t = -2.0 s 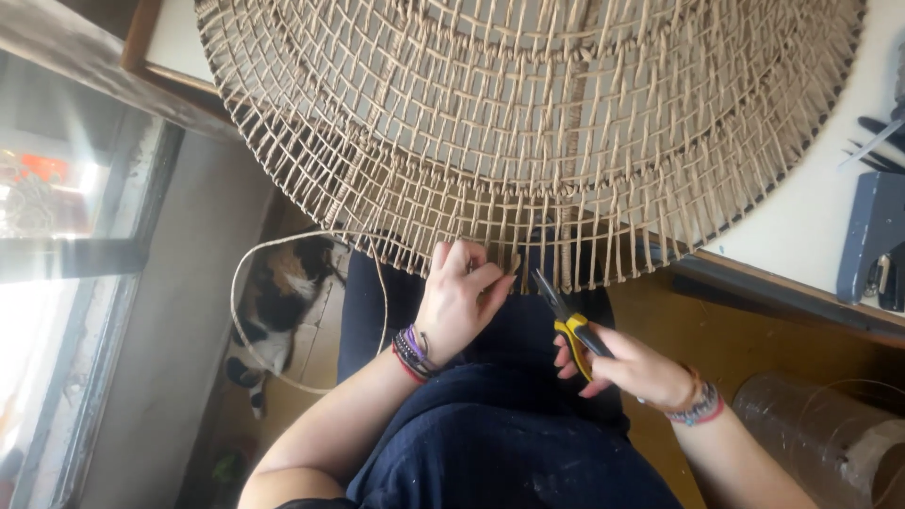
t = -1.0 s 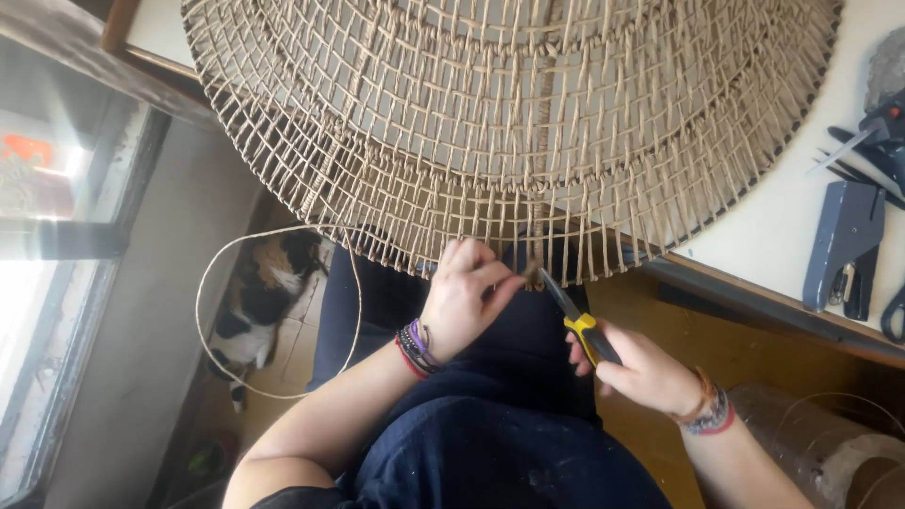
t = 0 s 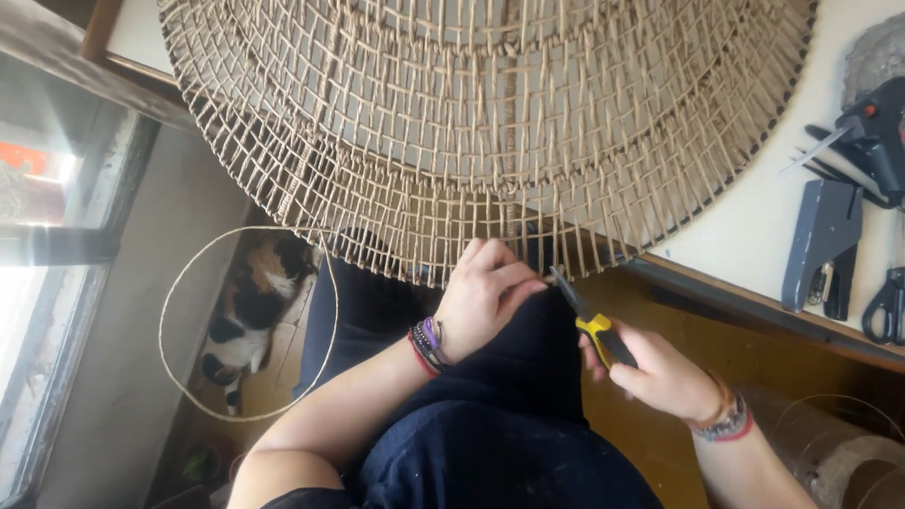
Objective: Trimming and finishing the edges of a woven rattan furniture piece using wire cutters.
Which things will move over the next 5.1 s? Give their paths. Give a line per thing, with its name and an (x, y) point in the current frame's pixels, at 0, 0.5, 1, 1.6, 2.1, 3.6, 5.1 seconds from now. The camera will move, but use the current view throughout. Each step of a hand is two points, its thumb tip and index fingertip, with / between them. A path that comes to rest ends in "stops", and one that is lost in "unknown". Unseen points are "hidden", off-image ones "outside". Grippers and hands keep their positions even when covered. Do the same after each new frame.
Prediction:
yellow and black pliers: (593, 325) (585, 293) (638, 318) (613, 286) (701, 284) (768, 221) (698, 242)
long rattan strand: (161, 325) (155, 316) (162, 325) (176, 307) (146, 329) (172, 407) (97, 260)
large round woven rattan piece: (488, 106) (488, 106) (488, 106) (488, 106) (488, 106) (464, 105) (442, 94)
left hand: (540, 285)/(535, 279) (531, 277)/(517, 249) (580, 284)/(575, 267) (564, 273)/(556, 250) (532, 309)/(525, 302) (371, 257)/(405, 265) (407, 256)/(405, 253)
right hand: (608, 358)/(584, 348) (610, 328)/(599, 319) (651, 353)/(635, 347) (634, 314)/(633, 308) (698, 314)/(701, 289) (690, 230)/(703, 225) (505, 265)/(529, 265)

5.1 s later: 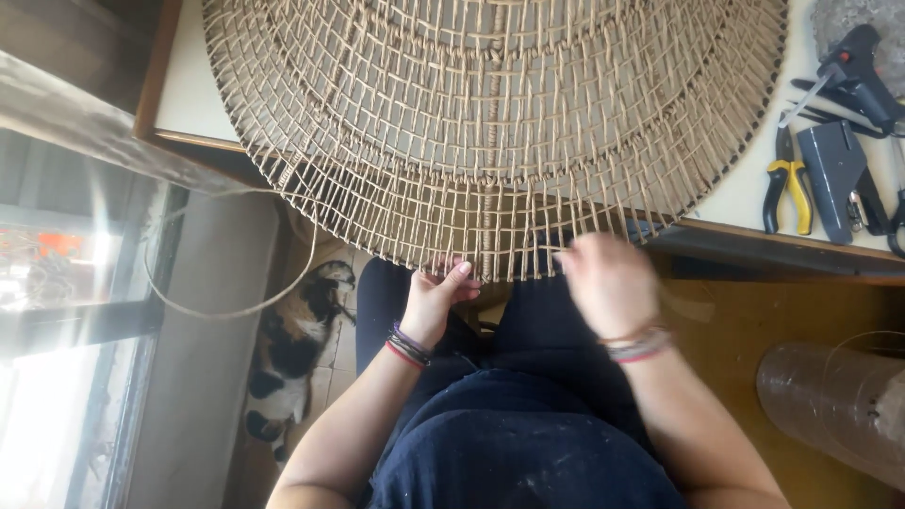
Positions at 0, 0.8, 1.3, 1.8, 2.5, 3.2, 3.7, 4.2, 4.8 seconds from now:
long rattan strand: (198, 314) (601, 232) (552, 249) (512, 255) (506, 254) (530, 250) (548, 253) (541, 250) (541, 251)
large round woven rattan piece: (492, 110) (481, 91) (468, 104) stops
left hand: (469, 264)/(464, 264) (467, 266)/(465, 266) (456, 279)/(457, 269) (309, 241)/(297, 235) (448, 281)/(440, 273) (308, 241)/(324, 224) (287, 229)/(331, 209) (370, 244)/(357, 213) (412, 271)/(401, 236)
right hand: (564, 254)/(586, 249) (670, 253)/(685, 262) (610, 248)/(621, 256) (541, 247)/(584, 274) (546, 260)/(564, 260) (569, 248)/(598, 263) (588, 239)/(615, 273) (583, 239)/(614, 265) (580, 244)/(615, 266)

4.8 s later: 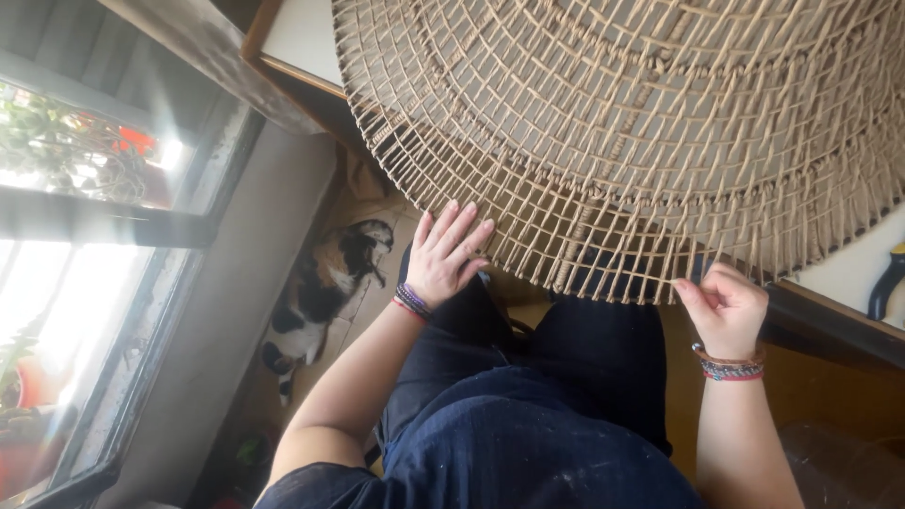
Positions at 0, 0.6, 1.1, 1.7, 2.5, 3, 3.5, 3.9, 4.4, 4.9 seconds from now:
yellow and black pliers: (891, 276) (891, 276) (891, 276) (891, 276) (891, 276) (891, 276) (891, 276) outside (858, 295) (559, 312)
long rattan strand: (636, 274) (636, 273) (652, 271) (611, 287) (699, 332) (779, 377) (805, 384) (819, 330) (578, 382) (507, 355)
large round woven rattan piece: (622, 120) (622, 120) (622, 120) (641, 123) (625, 107) (613, 126) stops
left hand: (488, 258)/(488, 221) (567, 300)/(577, 260) (507, 281)/(487, 246) (444, 213)/(466, 222) (647, 351)/(660, 311) (742, 375)/(741, 373) (739, 373)/(733, 363) (808, 342)/(818, 334) (544, 251)/(549, 237) (481, 237)/(478, 231)
right hand: (679, 277)/(709, 310) (672, 273)/(708, 310) (693, 270)/(705, 283) (647, 303)/(668, 321) (660, 333)/(669, 337) (828, 400)/(834, 404) (885, 404)/(883, 404) (904, 292)/outside (846, 322)/(875, 312) (565, 368)/(538, 338)

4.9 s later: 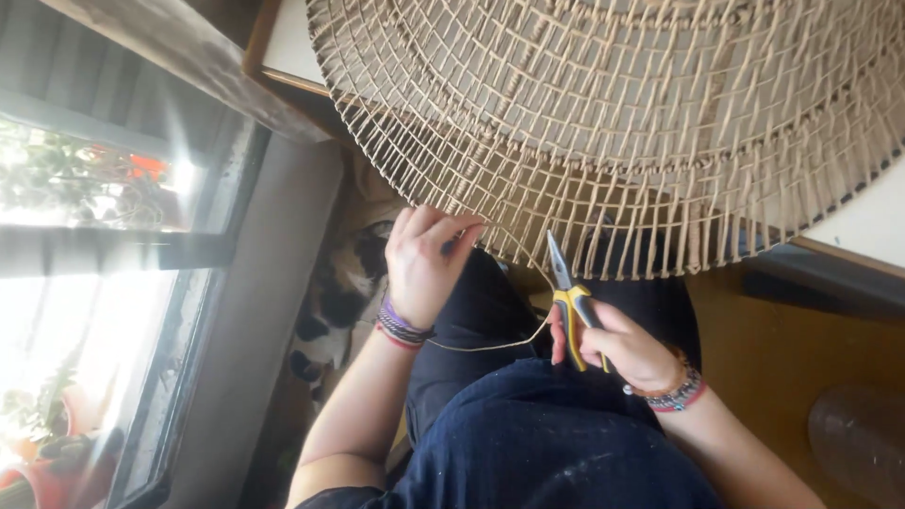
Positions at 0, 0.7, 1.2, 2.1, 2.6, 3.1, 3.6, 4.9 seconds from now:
yellow and black pliers: (570, 297) (546, 289) (605, 327) (593, 306) (611, 321) (620, 307) (639, 318) (660, 297)
long rattan strand: (516, 344) (473, 336) (525, 353) (539, 340) (418, 256) (416, 256) (430, 264) (441, 279)
left hand: (479, 229)/(476, 223) (495, 229)/(489, 231) (551, 265)/(545, 257) (556, 266)/(540, 198) (570, 260)/(558, 260) (591, 280)/(560, 226) (601, 264)/(589, 266) (632, 272)/(612, 268)
right hand: (578, 352)/(548, 324) (548, 329)/(523, 314) (612, 366)/(594, 351) (606, 346)/(616, 314) (622, 357)/(595, 341) (640, 331)/(650, 309) (663, 361)/(630, 335) (692, 336)/(664, 335)

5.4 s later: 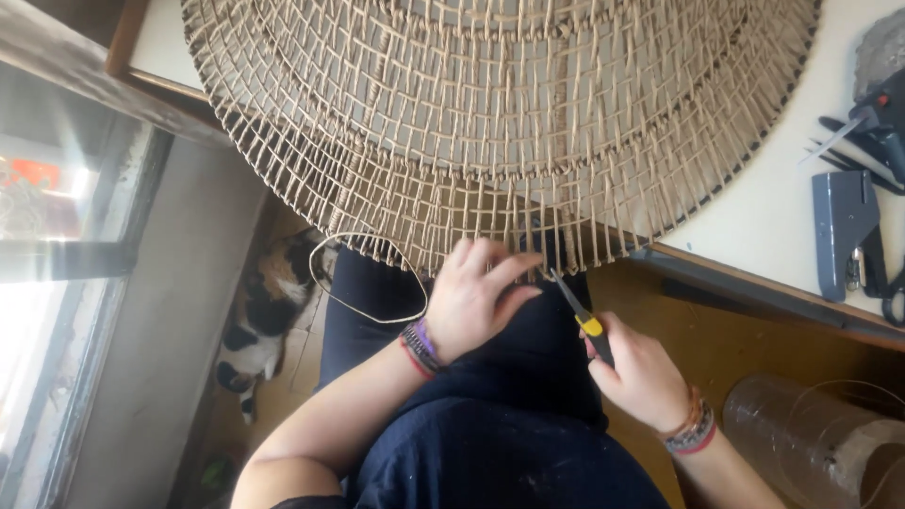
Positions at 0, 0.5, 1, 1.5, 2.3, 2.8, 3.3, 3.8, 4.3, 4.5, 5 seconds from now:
yellow and black pliers: (590, 325) (576, 293) (580, 287) (613, 311) (503, 321) (529, 318) (521, 316) (532, 299) (651, 306) (730, 282) (770, 197)
long rattan strand: (322, 287) (323, 290) (329, 290) (263, 275) (222, 254) (210, 253) (208, 256) (210, 257) (201, 253) stops
large round woven rattan piece: (502, 102) (502, 102) (511, 97) (508, 94) (503, 105) (503, 105) (503, 105) (503, 105) (498, 97) (487, 94) (481, 89)
left hand: (533, 285)/(527, 263) (540, 260)/(522, 262) (453, 268)/(475, 257) (375, 240)/(395, 249) (433, 267)/(430, 268) (449, 269)/(427, 241) (484, 265)/(469, 267) (427, 277)/(424, 306) (416, 260)/(409, 277) (413, 263)/(427, 284) (442, 287)/(437, 278)
right hand: (596, 354)/(592, 346) (598, 327)/(572, 333) (597, 319)/(601, 291) (606, 329)/(615, 310) (514, 350)/(492, 338) (533, 342)/(533, 328) (537, 358)/(509, 338) (542, 330)/(541, 308) (647, 329)/(651, 330) (707, 302)/(706, 294) (710, 221)/(747, 223)

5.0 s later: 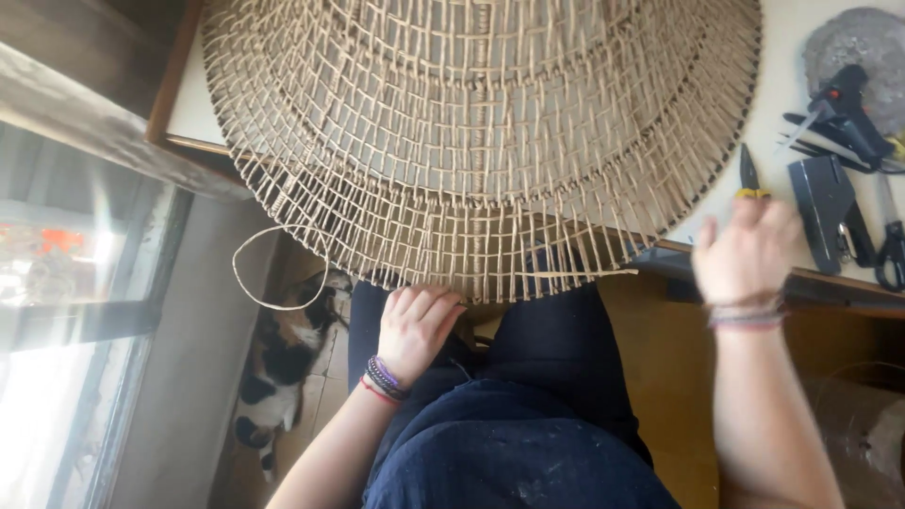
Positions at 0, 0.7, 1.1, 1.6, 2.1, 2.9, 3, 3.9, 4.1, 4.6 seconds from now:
long rattan strand: (243, 288) (530, 271) (550, 273) (494, 272) (505, 280) (563, 271) (561, 273) (494, 275) stops
left hand: (463, 304)/(458, 296) (465, 304)/(453, 303) (455, 308)/(446, 301) (287, 232)/(293, 241) (344, 284)/(304, 233) (427, 294)/(426, 294) (424, 296)/(424, 296) (299, 268)/(330, 242) (328, 264)/(327, 243) (382, 262)/(373, 250)
right hand: (701, 220)/(735, 218) (568, 273)/(585, 268) (610, 279)/(627, 287) (523, 277)/(558, 288) (549, 269)/(586, 298) (639, 262)/(647, 286) (628, 270)/(637, 283) (551, 264)/(588, 295) stops

